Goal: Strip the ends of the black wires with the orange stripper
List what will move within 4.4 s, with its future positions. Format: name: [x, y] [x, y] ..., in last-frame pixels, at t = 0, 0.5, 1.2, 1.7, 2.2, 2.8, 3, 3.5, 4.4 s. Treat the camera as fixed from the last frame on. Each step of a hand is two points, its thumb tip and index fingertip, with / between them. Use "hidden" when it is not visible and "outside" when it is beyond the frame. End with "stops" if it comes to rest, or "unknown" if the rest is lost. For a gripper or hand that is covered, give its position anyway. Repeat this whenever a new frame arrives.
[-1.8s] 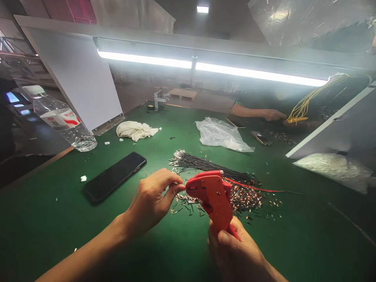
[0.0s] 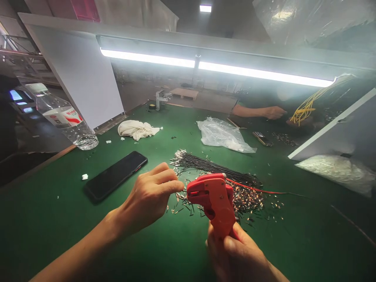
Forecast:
orange wire stripper: [220, 206] [221, 204] [223, 203] [224, 205] [238, 196] [229, 211] [223, 213] [229, 220] [219, 211]
black wire with metal terminal: [183, 190] [185, 186] [188, 184] [188, 186] [184, 181] [187, 179] [185, 179] [193, 185] [184, 191]
left hand: [174, 184]/[185, 192] [178, 184]/[185, 191] [185, 187]/[190, 190] [183, 187]/[191, 189] [180, 183]/[183, 188] [181, 182]/[188, 182] [179, 181]/[186, 181] [186, 186]/[194, 188] [171, 191]/[185, 192]
right hand: [224, 241]/[209, 227] [223, 238]/[217, 235] [227, 232]/[211, 225] [226, 234]/[215, 230] [242, 218]/[218, 224] [232, 235]/[206, 228] [231, 238]/[204, 232] [232, 243]/[205, 234] [224, 243]/[212, 240]

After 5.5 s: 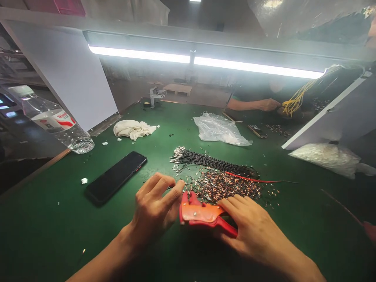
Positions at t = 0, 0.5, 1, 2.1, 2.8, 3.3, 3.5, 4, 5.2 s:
orange wire stripper: [207, 215] [197, 243] [202, 244] [202, 244] [202, 244] [192, 244] [193, 244] [225, 187] [211, 192]
black wire with metal terminal: [186, 184] [197, 200] [201, 204] [196, 195] [198, 198] [181, 181] [180, 180] hidden hidden
left hand: [177, 190]/[185, 186] [189, 200]/[198, 202] [193, 206]/[199, 210] [186, 196]/[193, 197] [190, 202]/[199, 202] [176, 184]/[182, 184] [173, 183]/[180, 184] [175, 187]/[182, 184] [211, 235]/[212, 245]
right hand: [219, 233]/[219, 216] [204, 262]/[209, 233] [213, 208]/[207, 210] [224, 193]/[220, 196] [210, 209]/[199, 201] [200, 272]/[205, 239] [206, 277]/[206, 240] [225, 200]/[217, 200] [220, 240]/[197, 205]

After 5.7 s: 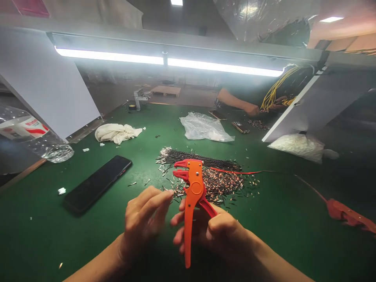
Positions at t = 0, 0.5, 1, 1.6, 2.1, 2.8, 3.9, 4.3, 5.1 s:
orange wire stripper: [196, 196] [193, 204] [195, 202] [195, 203] [196, 196] [198, 189] [217, 177] [200, 191] [198, 195]
black wire with metal terminal: [175, 193] [176, 195] [180, 199] [181, 202] [183, 195] hidden hidden [170, 187] [137, 170]
left hand: [171, 199]/[176, 197] [173, 199]/[177, 205] [174, 205]/[182, 205] [176, 205]/[185, 206] [178, 200]/[183, 204] [183, 206]/[187, 205] [196, 243]/[186, 233] [182, 198]/[187, 203] [149, 166]/[153, 173]
right hand: [210, 238]/[184, 209] [208, 231]/[181, 228] [205, 219]/[193, 233] [202, 209]/[190, 238] [198, 194]/[193, 216] [193, 212]/[190, 210] [213, 203]/[198, 196] [202, 220]/[186, 214] [197, 227]/[185, 217]

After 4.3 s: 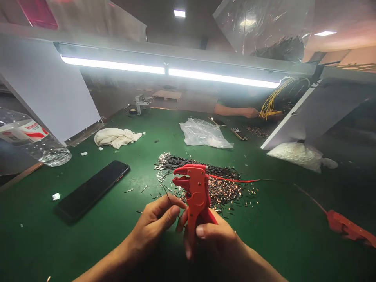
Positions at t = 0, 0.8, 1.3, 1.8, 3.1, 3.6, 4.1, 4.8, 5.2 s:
orange wire stripper: [197, 201] [192, 206] [187, 214] [185, 216] [187, 208] [182, 215] [183, 214] [182, 217] [185, 215]
black wire with metal terminal: [167, 196] [134, 178] [142, 183] [143, 183] [140, 187] [144, 189] [153, 188] [154, 192] [155, 192]
left hand: [178, 209]/[184, 213] [146, 175]/[150, 181] [151, 180]/[157, 188] [155, 182]/[158, 191] [159, 185]/[160, 194] [154, 180]/[156, 195] [155, 179]/[158, 195] [159, 183]/[160, 197] [161, 185]/[163, 198]
right hand: [199, 233]/[182, 225] [194, 240]/[181, 228] [188, 252]/[178, 238] [187, 253]/[180, 252] [189, 226]/[191, 244] [186, 242]/[179, 253] [186, 246]/[177, 248] [183, 249]/[179, 257] [184, 242]/[182, 255]

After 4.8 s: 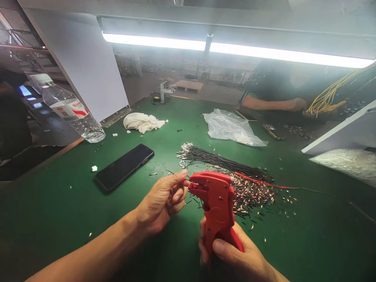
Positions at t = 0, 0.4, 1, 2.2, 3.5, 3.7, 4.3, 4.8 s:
orange wire stripper: [219, 211] [222, 210] [223, 208] [193, 231] [202, 234] [202, 234] [202, 234] [196, 234]
black wire with metal terminal: [182, 179] [183, 179] [183, 179] [167, 171] [189, 204] [187, 195] [179, 188] [163, 166]
left hand: [187, 171]/[187, 185] [189, 173]/[191, 186] [190, 172]/[189, 186] [191, 174]/[186, 184] [199, 200]/[201, 213] [196, 193]/[193, 205] [193, 185]/[194, 190] [180, 168]/[176, 182]
right hand: [214, 243]/[205, 249] [215, 236]/[209, 247] [218, 233]/[217, 245] [203, 247]/[207, 226] [224, 204]/[223, 212] [219, 205]/[218, 210] [214, 209]/[207, 211] [205, 269]/[205, 221]

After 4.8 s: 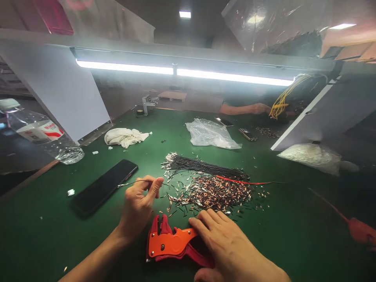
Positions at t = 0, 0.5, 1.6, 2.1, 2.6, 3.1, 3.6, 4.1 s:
orange wire stripper: [178, 244] [194, 202] [198, 195] [200, 198] [189, 215] [183, 220] [183, 222] [191, 219]
black wire with metal terminal: [144, 181] [130, 184] hidden [139, 236] [147, 196] [148, 211] [153, 212] [156, 227]
left hand: [161, 180]/[158, 194] [150, 180]/[151, 185] [217, 273]/[204, 261] [176, 222]/[179, 230] [166, 196]/[167, 213] [173, 208]/[177, 220] [177, 207]/[182, 219] [182, 216]/[184, 229]
right hand: [193, 280]/[190, 229] [204, 225]/[199, 222] [207, 252]/[187, 210] [208, 256]/[191, 214] [198, 257]/[182, 226] [194, 263]/[179, 236] [193, 248]/[181, 252] [194, 241]/[186, 256]

